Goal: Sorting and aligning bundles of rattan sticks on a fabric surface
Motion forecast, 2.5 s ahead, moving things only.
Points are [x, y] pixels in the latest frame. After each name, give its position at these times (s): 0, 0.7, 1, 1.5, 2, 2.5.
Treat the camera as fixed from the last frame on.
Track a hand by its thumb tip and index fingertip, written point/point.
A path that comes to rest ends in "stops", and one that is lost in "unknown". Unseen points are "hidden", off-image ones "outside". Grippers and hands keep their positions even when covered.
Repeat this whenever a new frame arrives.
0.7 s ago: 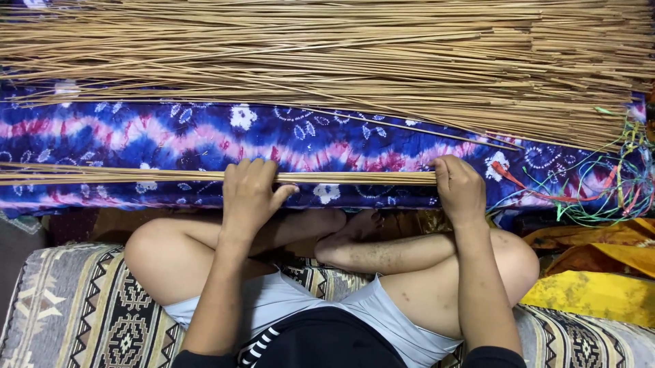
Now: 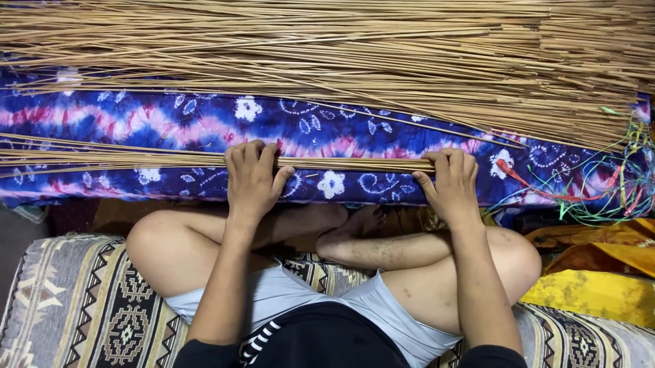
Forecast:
single thin rattan stick: [336, 107] [336, 109] [339, 118] [335, 138] [288, 149] [268, 182]
left hand: [293, 169]/[273, 149] [292, 174]/[271, 149] [288, 163]/[265, 132] [253, 135]/[250, 133] [248, 152]/[232, 151] [300, 186]/[291, 180]
right hand: [413, 174]/[428, 159] [455, 143]/[454, 137] [490, 139]/[481, 139] [510, 145]/[505, 152] [443, 154]/[441, 151] [402, 177]/[405, 168]

